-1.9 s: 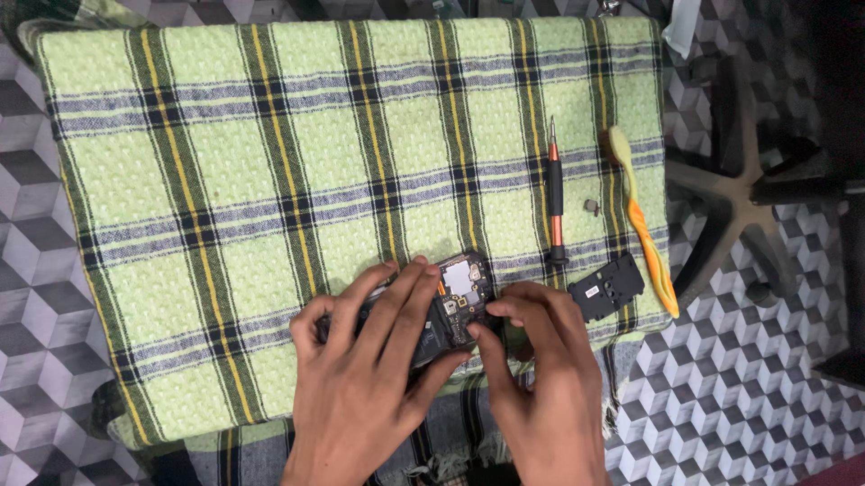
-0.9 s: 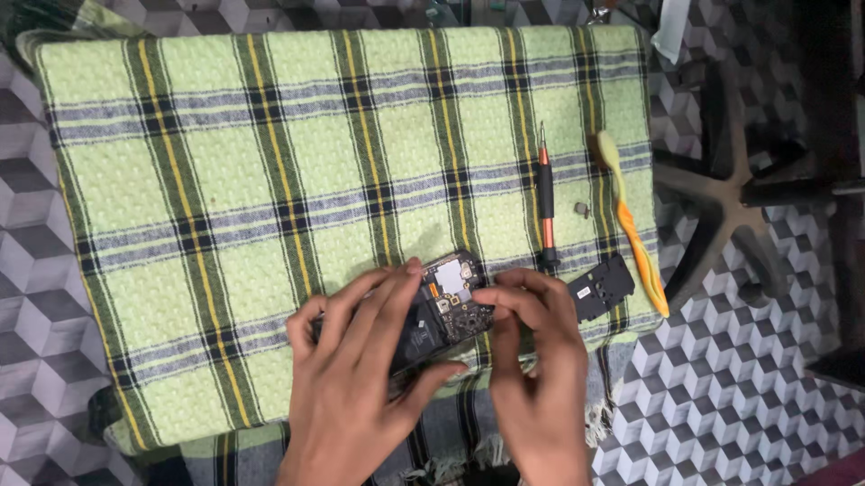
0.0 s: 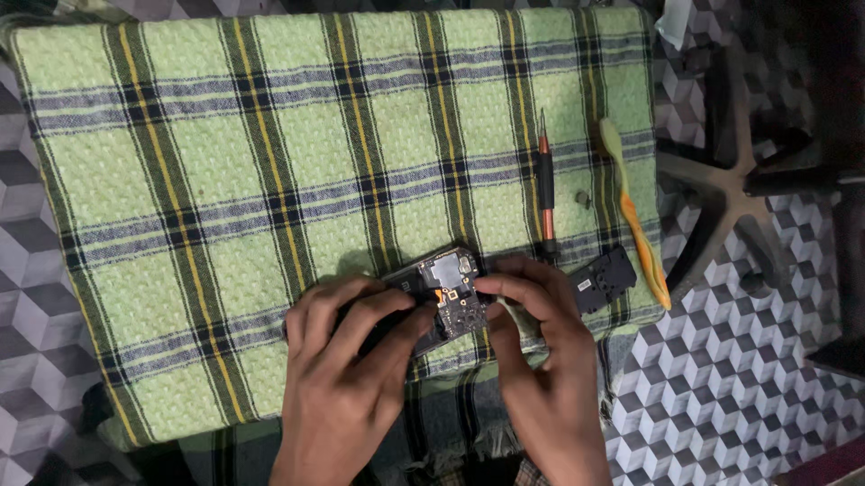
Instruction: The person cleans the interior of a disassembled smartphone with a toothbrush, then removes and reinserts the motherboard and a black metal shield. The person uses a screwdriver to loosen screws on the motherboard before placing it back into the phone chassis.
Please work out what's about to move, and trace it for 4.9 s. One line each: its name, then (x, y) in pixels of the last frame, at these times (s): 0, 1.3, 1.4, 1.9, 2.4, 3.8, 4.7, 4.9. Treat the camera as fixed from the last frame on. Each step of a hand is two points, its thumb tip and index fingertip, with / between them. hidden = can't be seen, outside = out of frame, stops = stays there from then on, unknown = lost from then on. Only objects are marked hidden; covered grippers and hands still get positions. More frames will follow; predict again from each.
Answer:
smartphone motherboard: (456, 292) hidden hidden (444, 410) (486, 453) (483, 419) (479, 405) (478, 406)
left hand: (414, 346)/(426, 312) (404, 329)/(406, 306) (405, 334)/(406, 309) (420, 373)/(424, 346) (450, 440)/(451, 409) (460, 431)/(447, 382) (439, 409)/(429, 372) (439, 408)/(429, 371)
right hand: (495, 311)/(480, 287) (453, 394)/(468, 368) (451, 391)/(463, 369) (466, 422)/(464, 403) (529, 463)/(509, 444) (521, 436)/(523, 386) (524, 443)/(522, 398) (525, 440)/(519, 403)

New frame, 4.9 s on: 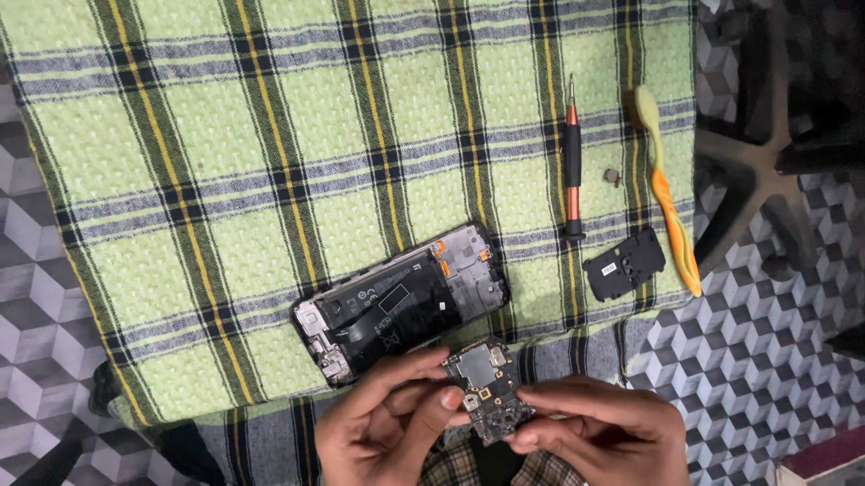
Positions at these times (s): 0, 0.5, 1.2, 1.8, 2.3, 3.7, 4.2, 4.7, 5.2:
smartphone motherboard: (488, 392) (478, 275) (456, 274) (456, 275) (460, 279) (457, 271) (459, 271) (468, 272) (457, 275)
left hand: (448, 393)/(438, 354) (420, 326)/(420, 291) (427, 331)/(434, 298) (428, 330)/(434, 302) (427, 331)/(437, 301) (430, 328)/(429, 304) (427, 334)/(433, 313) (416, 316)/(415, 284) (381, 348)/(363, 307)
right hand: (536, 427)/(530, 389) (520, 314)/(525, 278) (510, 303)/(494, 274) (473, 335)/(483, 276) (483, 330)/(450, 251) (482, 335)/(461, 300) (487, 331)/(460, 301) (505, 333)/(471, 303) (486, 333)/(453, 315)

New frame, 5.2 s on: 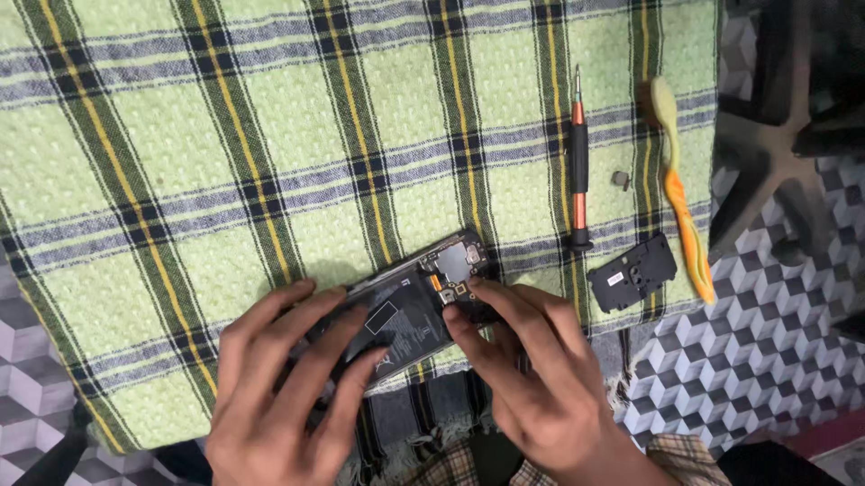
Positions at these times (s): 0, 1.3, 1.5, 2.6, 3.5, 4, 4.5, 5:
black shield plate with white label: (631, 271) (631, 271) (631, 271) (613, 269) (557, 316) (487, 280) (526, 293) (525, 298)
left hand: (376, 355)/(356, 312) (267, 369)/(204, 318) (263, 367)/(205, 318) (385, 385)/(370, 342) (415, 350)/(407, 305) (412, 320)/(408, 294) (404, 318)/(391, 297) (423, 331)/(409, 296)
right hand: (490, 337)/(455, 319) (476, 336)/(452, 307) (475, 337)/(451, 305) (581, 301)/(655, 238) (603, 310)/(601, 287) (528, 306)/(539, 280) (562, 303)/(566, 282) (563, 295)/(554, 261)

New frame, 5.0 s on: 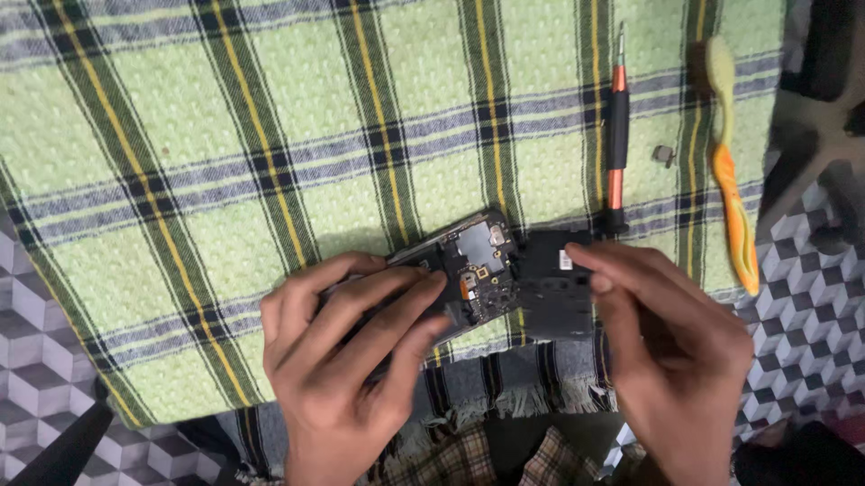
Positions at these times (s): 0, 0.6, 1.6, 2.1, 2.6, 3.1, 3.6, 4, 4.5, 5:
black shield plate with white label: (556, 282) (552, 269) (551, 269) (553, 266) (551, 269) (550, 271) (551, 271) (536, 280) (508, 257) (578, 252)
left hand: (441, 313)/(427, 277) (445, 307)/(435, 279) (457, 303)/(451, 255) (435, 307)/(442, 250) (476, 303)/(452, 245) (417, 302)/(441, 250) (409, 309)/(440, 259) (400, 295)/(440, 244) (417, 270)/(428, 216) (425, 272)/(431, 232)
right hand: (592, 281)/(584, 244) (562, 290)/(576, 239) (561, 292)/(573, 240) (563, 289)/(575, 239) (558, 293)/(571, 240) (556, 295)/(571, 245) (561, 299)/(572, 247) (562, 297)/(590, 232) (529, 278)/(575, 183) (612, 269)/(662, 219)

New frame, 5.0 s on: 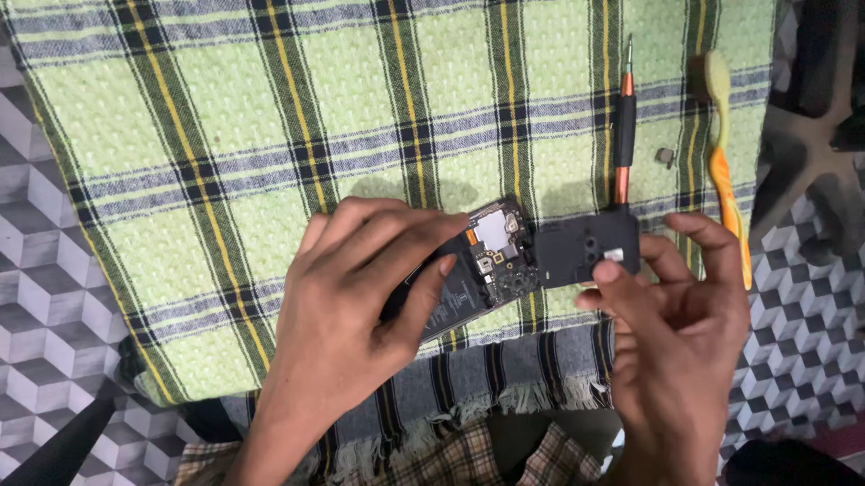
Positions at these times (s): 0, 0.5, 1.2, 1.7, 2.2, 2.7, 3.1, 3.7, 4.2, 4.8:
black shield plate with white label: (587, 248) (509, 258) (507, 253) (511, 257) (512, 255) (512, 255) (512, 255) (514, 252) (513, 249) (512, 263)
small camera module: (665, 157) (665, 157) (665, 157) (665, 157) (665, 157) (653, 193) (644, 220) (653, 212) stops
left hand: (447, 263)/(454, 226) (464, 277)/(465, 236) (481, 298)/(481, 236) (475, 313)/(492, 276) (500, 338)/(485, 256) (510, 311)/(495, 231) (513, 313)/(493, 223) (507, 328)/(495, 221) (506, 331)/(497, 215) (510, 329)/(494, 213)
right hand: (617, 264)/(662, 219) (552, 284)/(565, 269) (526, 282)/(547, 253) (524, 285)/(543, 256) (620, 248)/(625, 239) (656, 190)/(664, 171) (639, 222)/(658, 201) (503, 286)/(544, 234) (498, 295)/(543, 247) (531, 299)/(587, 225)

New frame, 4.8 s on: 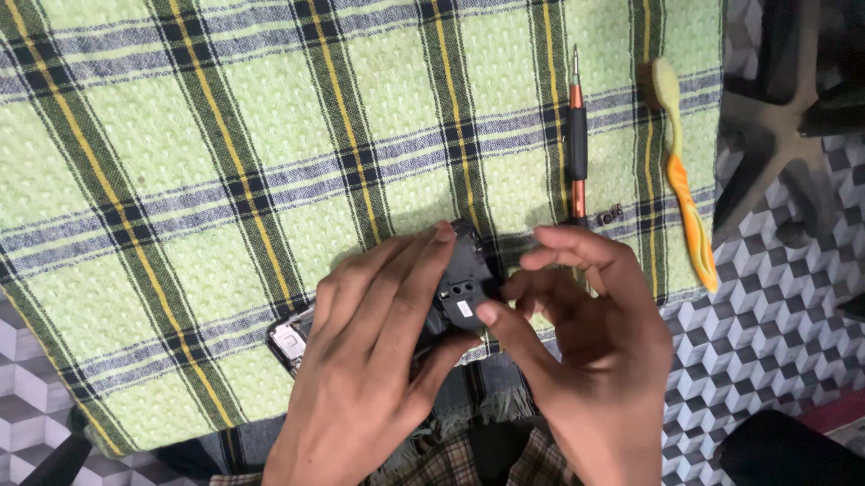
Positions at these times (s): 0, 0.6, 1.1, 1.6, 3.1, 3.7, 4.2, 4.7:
smartphone motherboard: hidden (470, 279) (470, 279) (470, 279) (470, 279) (453, 280) (462, 285) (464, 283)
black shield plate with white label: (466, 281) (638, 271) (625, 248) (630, 248) (627, 258) stops
left hand: (472, 347)/(440, 232) (479, 345)/(448, 237) (482, 344)/(453, 239) (484, 346)/(457, 242) (344, 327)/(330, 324) (364, 286)/(348, 280) (373, 278)/(351, 268) (439, 347)/(439, 320)
right hand: (490, 316)/(542, 235) (650, 298)/(683, 261) (575, 271)/(664, 215) (603, 260)/(695, 215) (495, 302)/(500, 263) (479, 319)/(474, 282) (453, 338)/(488, 277) (469, 342)/(509, 283)

